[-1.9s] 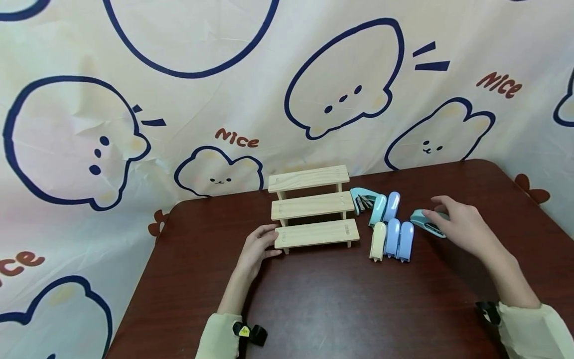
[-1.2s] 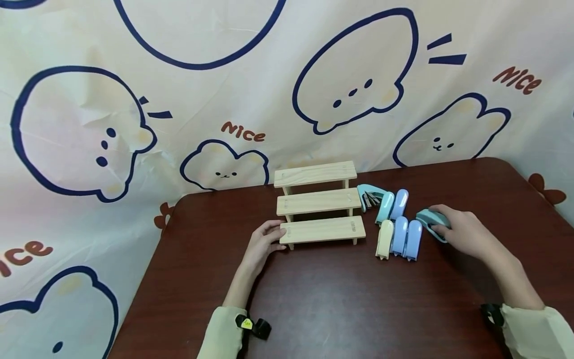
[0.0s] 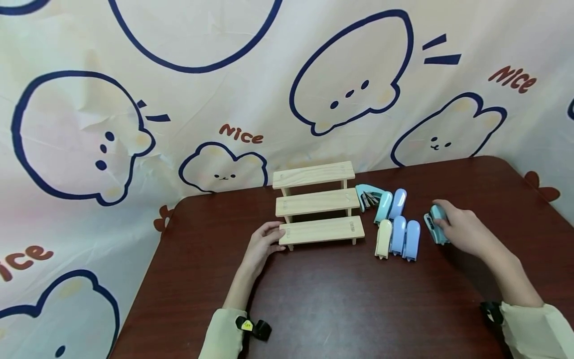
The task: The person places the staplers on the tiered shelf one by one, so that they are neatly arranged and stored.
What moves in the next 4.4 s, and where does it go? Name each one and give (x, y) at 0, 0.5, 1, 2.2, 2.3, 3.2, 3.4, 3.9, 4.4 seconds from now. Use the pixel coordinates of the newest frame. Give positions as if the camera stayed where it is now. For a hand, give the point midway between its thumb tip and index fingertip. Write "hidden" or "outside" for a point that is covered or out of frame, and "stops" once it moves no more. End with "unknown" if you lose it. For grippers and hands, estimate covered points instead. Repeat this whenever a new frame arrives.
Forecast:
light teal mini stapler: (438, 224) (437, 225) (437, 225) (451, 207) (450, 201) (420, 163) (413, 158) (382, 159) (368, 161)
right hand: (429, 211) (428, 212) (430, 212) (458, 189) (454, 185) (429, 150) (419, 148) (385, 150) (368, 154)

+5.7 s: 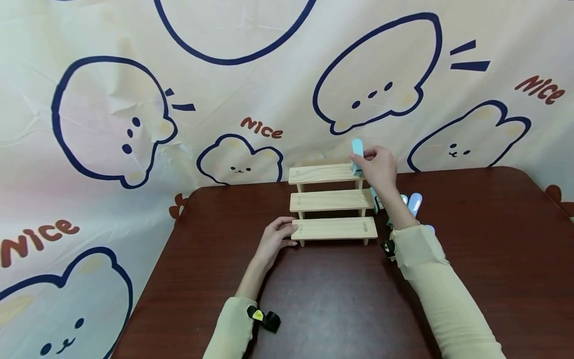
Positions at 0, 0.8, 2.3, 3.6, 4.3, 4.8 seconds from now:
periwinkle blue mini stapler: (414, 204) (414, 204) (418, 206) (424, 206) (434, 206) (440, 205)
right hand: (351, 156) (358, 152) (412, 197) (417, 199) (430, 198) (433, 200)

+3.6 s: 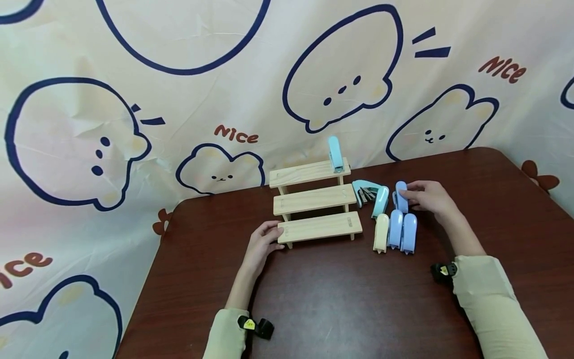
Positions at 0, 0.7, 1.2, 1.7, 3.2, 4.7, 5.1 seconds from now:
periwinkle blue mini stapler: (401, 196) (411, 195) (416, 194) (417, 193) (419, 190) (418, 162) (404, 154)
right hand: (397, 189) (409, 188) (412, 189) (413, 190) (416, 192) (412, 157) (401, 147)

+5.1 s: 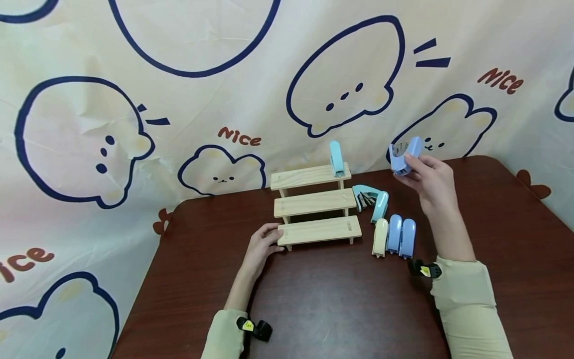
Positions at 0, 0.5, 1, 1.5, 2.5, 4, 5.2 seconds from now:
periwinkle blue mini stapler: (404, 160) (386, 150) (367, 146) (344, 151) (322, 163) (314, 167) (308, 161)
right hand: (401, 152) (388, 142) (369, 140) (346, 148) (319, 162) (309, 172) (303, 170)

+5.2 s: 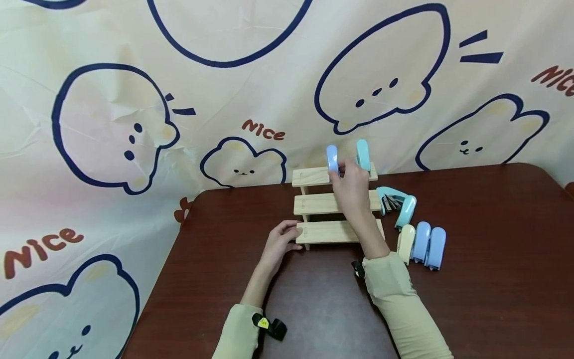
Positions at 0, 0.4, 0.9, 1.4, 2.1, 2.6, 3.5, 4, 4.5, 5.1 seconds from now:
light teal mini stapler: (390, 196) (390, 196) (390, 196) (390, 196) (390, 196) (390, 196) (390, 196) (393, 197) (398, 191) (412, 196)
right hand: (327, 168) (329, 167) (328, 166) (334, 160) (386, 162) (410, 178) (406, 195) (399, 197) (405, 194) (418, 210)

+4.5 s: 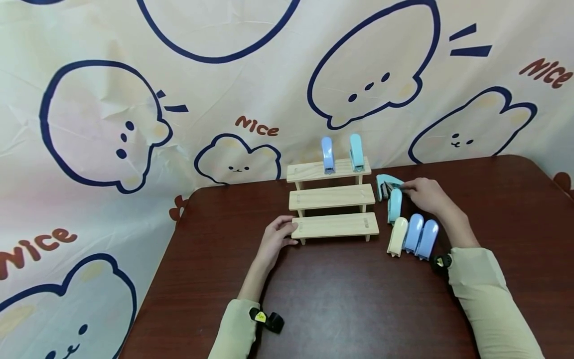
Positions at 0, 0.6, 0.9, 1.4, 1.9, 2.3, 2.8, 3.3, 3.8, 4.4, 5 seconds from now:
light teal mini stapler: (389, 184) (403, 189) (404, 190) (410, 191) (420, 190) (425, 190) (421, 193) (423, 182) (423, 163) (427, 151) (429, 147)
right hand: (398, 188) (410, 204) (411, 201) (411, 204) (415, 197) (422, 190) (420, 194) (418, 182) (418, 160) (432, 142) (435, 135)

